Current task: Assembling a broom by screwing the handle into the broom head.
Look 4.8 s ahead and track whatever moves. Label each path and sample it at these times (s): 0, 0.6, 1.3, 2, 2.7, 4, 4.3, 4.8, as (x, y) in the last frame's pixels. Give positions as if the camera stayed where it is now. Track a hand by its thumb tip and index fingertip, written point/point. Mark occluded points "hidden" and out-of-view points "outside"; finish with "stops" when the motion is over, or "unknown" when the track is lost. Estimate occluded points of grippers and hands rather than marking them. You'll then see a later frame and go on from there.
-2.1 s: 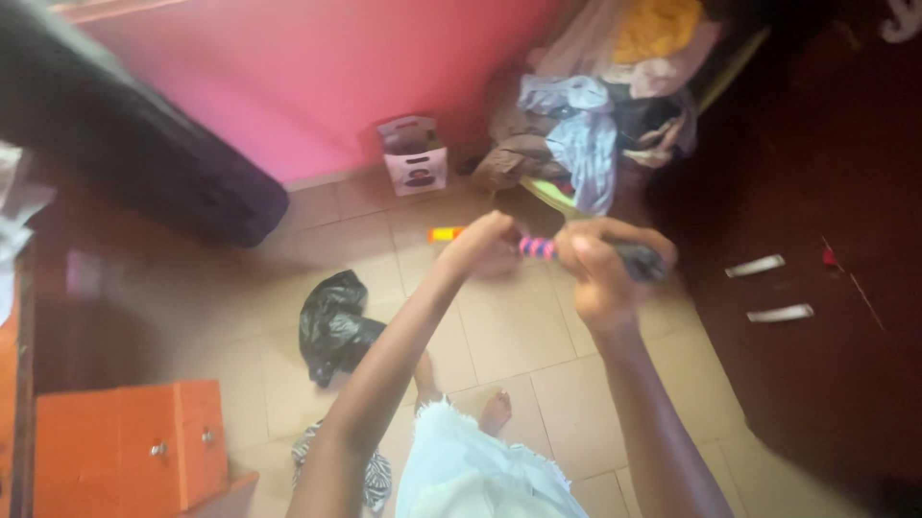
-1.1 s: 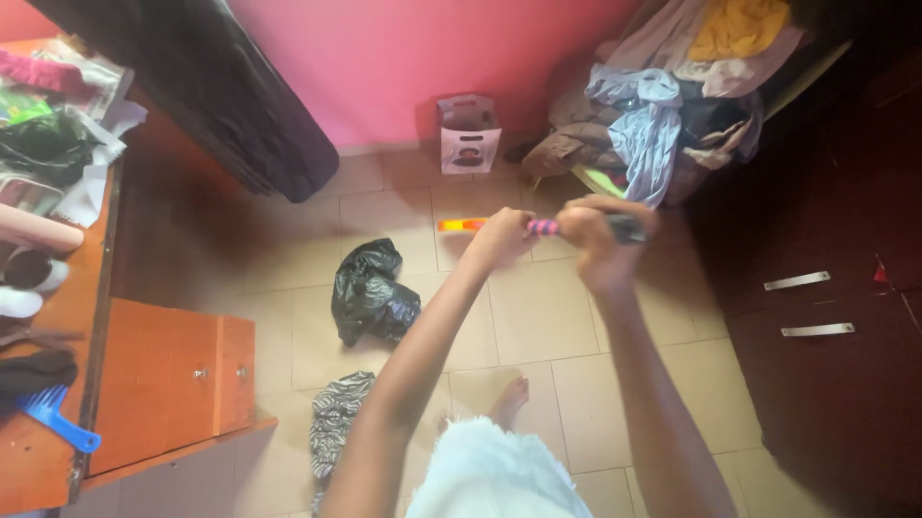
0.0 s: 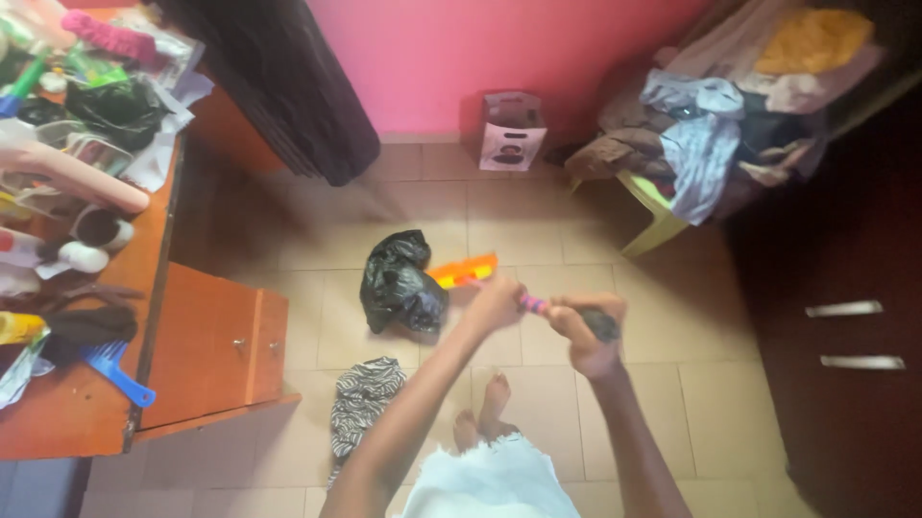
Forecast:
orange broom with pink and blue striped handle: (524, 299) (546, 289) (464, 285) (320, 377) (295, 293) (224, 288) (166, 240) (213, 219)
black plastic bag: (401, 285) (401, 285) (401, 285) (401, 285) (234, 216) (443, 189) stops
left hand: (521, 302)/(520, 300) (543, 305)/(543, 294) (474, 293)/(477, 288) (369, 384)/(367, 375) (349, 301)/(358, 293) (272, 287)/(280, 288) (240, 244)/(246, 236) (265, 227)/(273, 223)
right hand: (558, 308)/(566, 328) (601, 280)/(602, 294) (479, 290)/(489, 306) (293, 489)/(312, 487) (238, 339)/(278, 362) (135, 321)/(191, 319) (23, 255)/(119, 260) (151, 232)/(170, 234)

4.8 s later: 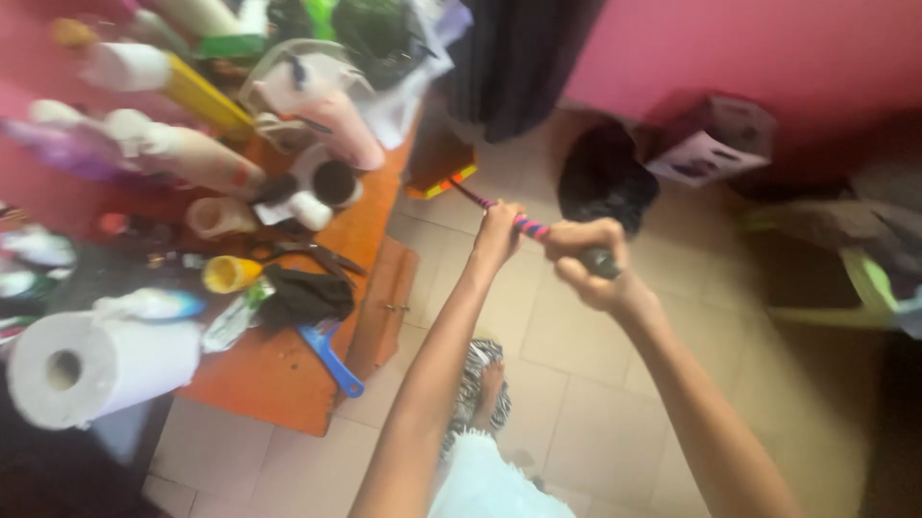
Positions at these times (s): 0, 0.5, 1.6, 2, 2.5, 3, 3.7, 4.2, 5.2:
orange broom with pink and blue striped handle: (519, 223) (650, 302) (740, 391) (800, 466) outside (687, 480) outside (544, 498) (693, 473)
left hand: (514, 222)/(522, 219) (625, 296)/(632, 296) (694, 361)/(695, 360) (738, 425)/(741, 427) outside (637, 440)/(631, 434) (626, 501)/(647, 498) (557, 469)/(565, 460) (647, 424)/(682, 409)
right hand: (561, 266)/(568, 267) (713, 341)/(718, 352) outside/(883, 512) outside outside outside outside outside outside

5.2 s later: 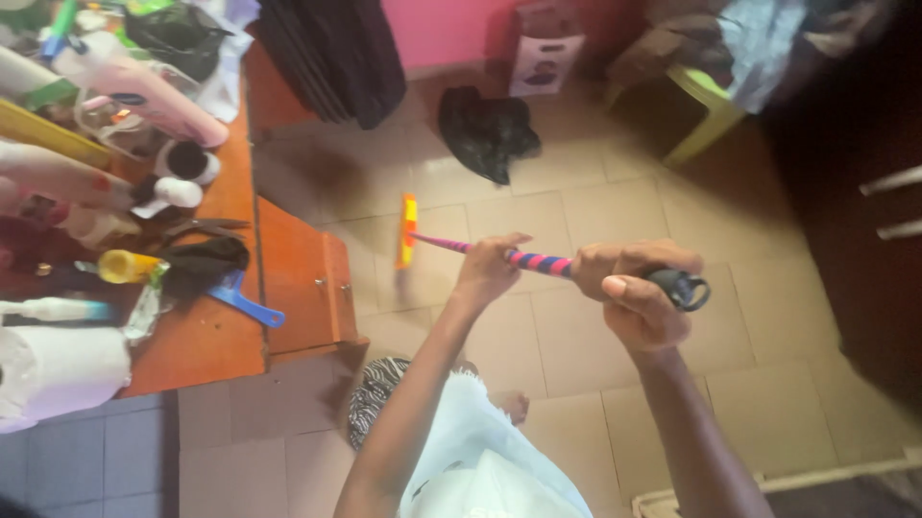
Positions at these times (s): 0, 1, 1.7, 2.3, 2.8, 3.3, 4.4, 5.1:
orange broom with pink and blue striped handle: (513, 258) (362, 161) (364, 103) (463, 132) (399, 138) (450, 177) (431, 165) (364, 129)
left hand: (513, 264)/(531, 239) (378, 185)/(386, 183) (382, 130)/(389, 121) (480, 165)/(485, 170) (414, 167)/(423, 173) (460, 189)/(475, 198) (460, 180)/(457, 186) (395, 154)/(402, 154)
right hand: (616, 287)/(635, 298) (364, 130)/(358, 135) (370, 66)/(370, 68) (459, 79)/(459, 101) (394, 67)/(397, 108) (436, 129)/(444, 143) (386, 97)/(398, 128) (358, 70)/(358, 96)

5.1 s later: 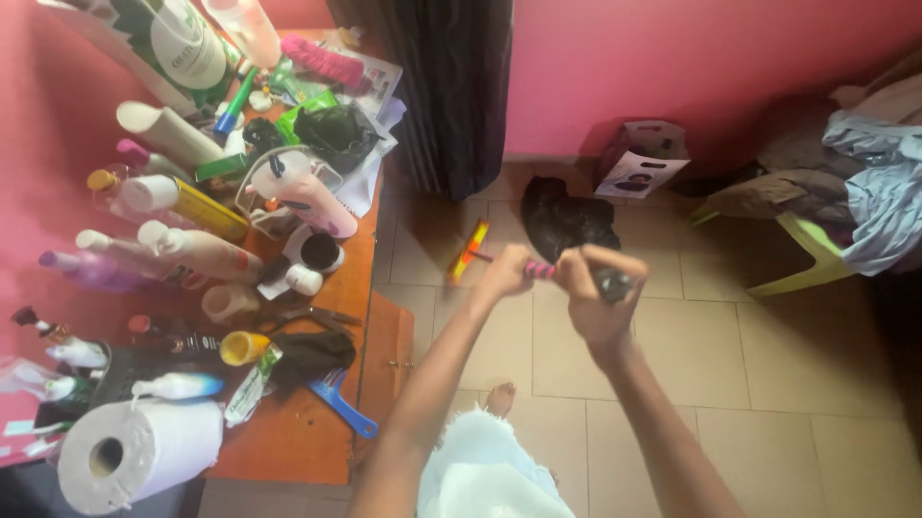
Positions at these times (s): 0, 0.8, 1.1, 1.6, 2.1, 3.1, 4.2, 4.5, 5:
orange broom with pink and blue striped handle: (529, 268) (768, 365) (758, 349) (583, 299) (614, 298) (599, 289) (785, 393) (664, 335) (588, 307)
left hand: (532, 276)/(539, 276) (738, 371)/(737, 376) (715, 352)/(717, 356) (565, 304)/(569, 307) (606, 307)/(609, 311) (584, 296)/(588, 301) (730, 387)/(746, 391) (633, 331)/(639, 333) (568, 317)/(573, 317)
right hand: (579, 252)/(569, 272) (868, 371)/(894, 374) (910, 379)/(894, 378) (665, 311)/(653, 331) (664, 285)/(654, 299) (680, 291)/(666, 309) outside (789, 348)/(799, 342) (662, 287)/(668, 320)

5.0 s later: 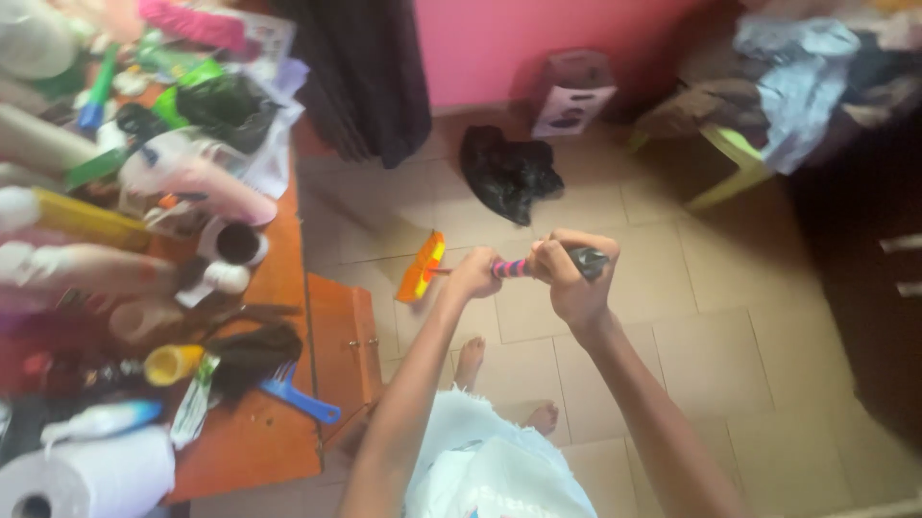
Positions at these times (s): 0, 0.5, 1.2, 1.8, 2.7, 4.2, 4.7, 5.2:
orange broom with pink and blue striped handle: (498, 268) (569, 271) (516, 279) (669, 328) (740, 251) (800, 304) outside outside
left hand: (492, 277)/(498, 276) (572, 283)/(569, 289) (513, 289)/(515, 291) (648, 328)/(652, 333) (717, 260)/(715, 254) (743, 319)/(737, 319) (918, 369)/outside outside
right hand: (547, 241)/(558, 274) (606, 254)/(598, 278) (568, 286)/(563, 302) (761, 341)/(745, 363) (835, 242)/(809, 267) outside outside outside

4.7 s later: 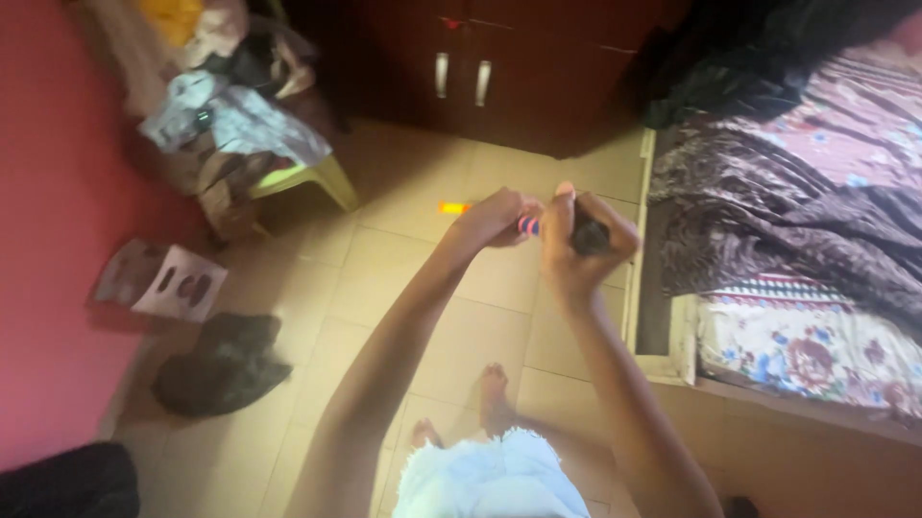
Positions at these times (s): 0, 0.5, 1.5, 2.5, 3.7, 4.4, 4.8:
orange broom with pink and blue striped handle: (524, 224) (595, 234) (670, 211) (760, 79) (722, 94) (683, 105) (717, 81)
left hand: (529, 231)/(533, 232) (611, 235)/(610, 249) (654, 226)/(657, 230) (733, 112)/(726, 119) (708, 125)/(698, 128) (667, 133)/(660, 133) (691, 117)/(685, 117)
right hand: (563, 192)/(561, 222) (637, 201)/(631, 233) (720, 161)/(714, 178) (807, 44)/(807, 45) (756, 70)/(760, 66) (726, 77)/(729, 71) (778, 27)/(782, 27)

